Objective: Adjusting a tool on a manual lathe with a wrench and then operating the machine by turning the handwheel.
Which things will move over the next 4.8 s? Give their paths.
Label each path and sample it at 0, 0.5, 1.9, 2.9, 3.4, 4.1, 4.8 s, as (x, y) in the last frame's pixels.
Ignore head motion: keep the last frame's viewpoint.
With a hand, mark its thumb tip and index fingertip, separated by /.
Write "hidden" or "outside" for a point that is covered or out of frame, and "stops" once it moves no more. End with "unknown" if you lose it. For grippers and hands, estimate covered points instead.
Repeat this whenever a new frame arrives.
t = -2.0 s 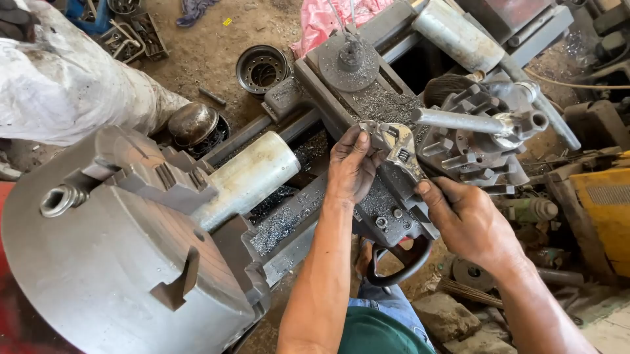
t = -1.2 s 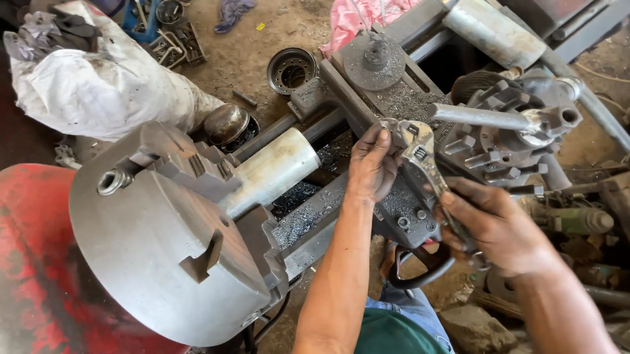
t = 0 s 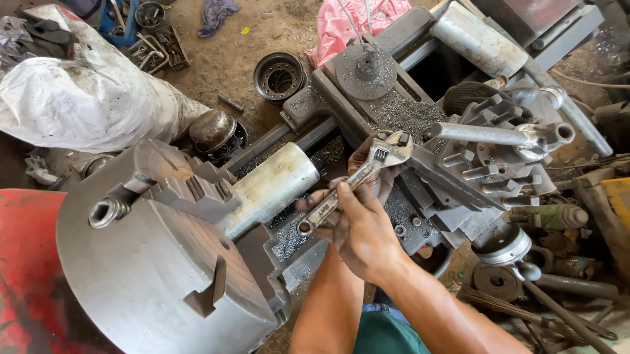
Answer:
adjustable wrench: (354, 181) (438, 194) (451, 183) (421, 189) (410, 191) (433, 197) (598, 193)
left hand: (381, 149)/(388, 134) (383, 149)/(385, 139) (383, 148)/(388, 138) (385, 147)/(388, 137) (384, 148)/(389, 139) (385, 154)/(378, 140) (372, 250)/(374, 240)
right hand: (339, 184)/(332, 183) (451, 208)/(426, 205) (475, 207)/(482, 236) (430, 210)/(428, 235) (413, 210)/(405, 234) (430, 210)/(437, 244) (594, 209)/(603, 217)

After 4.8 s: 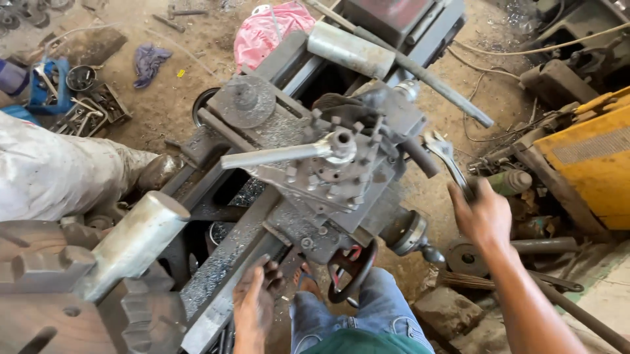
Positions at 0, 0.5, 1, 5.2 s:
adjustable wrench: (454, 170) (434, 227) (320, 230) (303, 264)
left hand: (259, 273)/(267, 261) (304, 315)/(307, 307) (318, 334)/(326, 332) outside
right hand: (451, 186)/(466, 190) (460, 247)/(461, 244) (351, 281)/(353, 264) (415, 254)/(412, 240)

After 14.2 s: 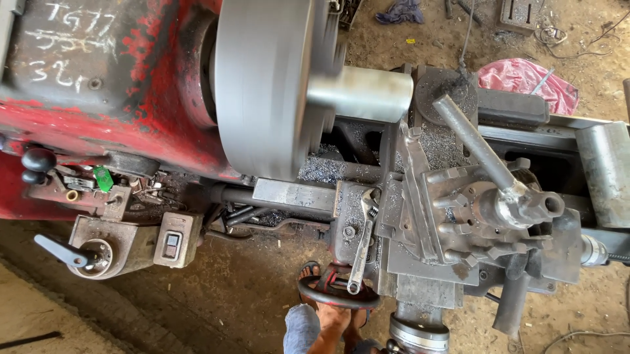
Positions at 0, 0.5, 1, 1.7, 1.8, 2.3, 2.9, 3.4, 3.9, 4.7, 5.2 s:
left hand: (344, 291)/(337, 273) (331, 297)/(324, 285) (310, 282)/(306, 287) (332, 310)/(320, 290) (332, 311)/(320, 291) (331, 315)/(321, 298) (327, 313)/(324, 297) (326, 312)/(323, 298) (325, 309)/(321, 298) (315, 292)/(316, 293) (319, 302)/(314, 291)

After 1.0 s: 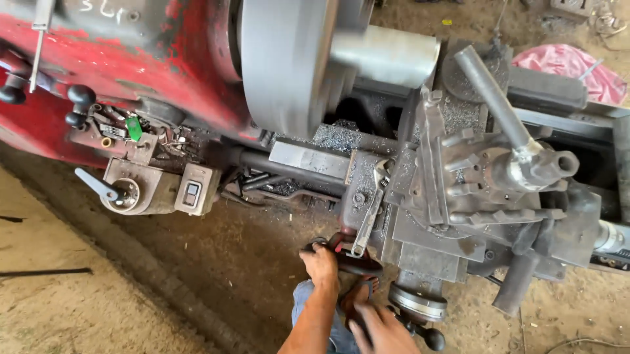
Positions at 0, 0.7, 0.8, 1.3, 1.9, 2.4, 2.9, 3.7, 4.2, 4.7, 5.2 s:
left hand: (315, 245)/(311, 252) (334, 275)/(324, 257) (334, 276)/(324, 258) (333, 280)/(325, 263) (329, 277)/(327, 263) (328, 276)/(326, 264) (327, 274)/(325, 264) (320, 259)/(320, 260) (322, 268)/(319, 258) stops
right hand: (356, 325)/(356, 311) (371, 293)/(348, 258) (370, 292)/(347, 257) (365, 288)/(345, 256) (349, 278)/(339, 255) (342, 273)/(337, 254) (341, 273)/(337, 254) (333, 271)/(336, 254) (332, 270)/(336, 250) (342, 278)/(331, 252) (329, 267)/(330, 250)

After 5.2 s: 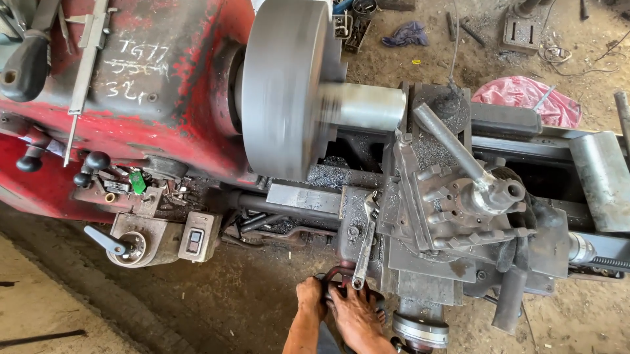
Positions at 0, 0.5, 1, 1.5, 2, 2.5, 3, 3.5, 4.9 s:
left hand: (322, 301)/(321, 294) (322, 299)/(322, 292) (321, 300)/(323, 289) (322, 298)/(323, 291) (321, 297)/(322, 289) (320, 295)/(319, 291) (321, 291)/(319, 290) (319, 288)/(319, 290) (318, 282)/(322, 286)

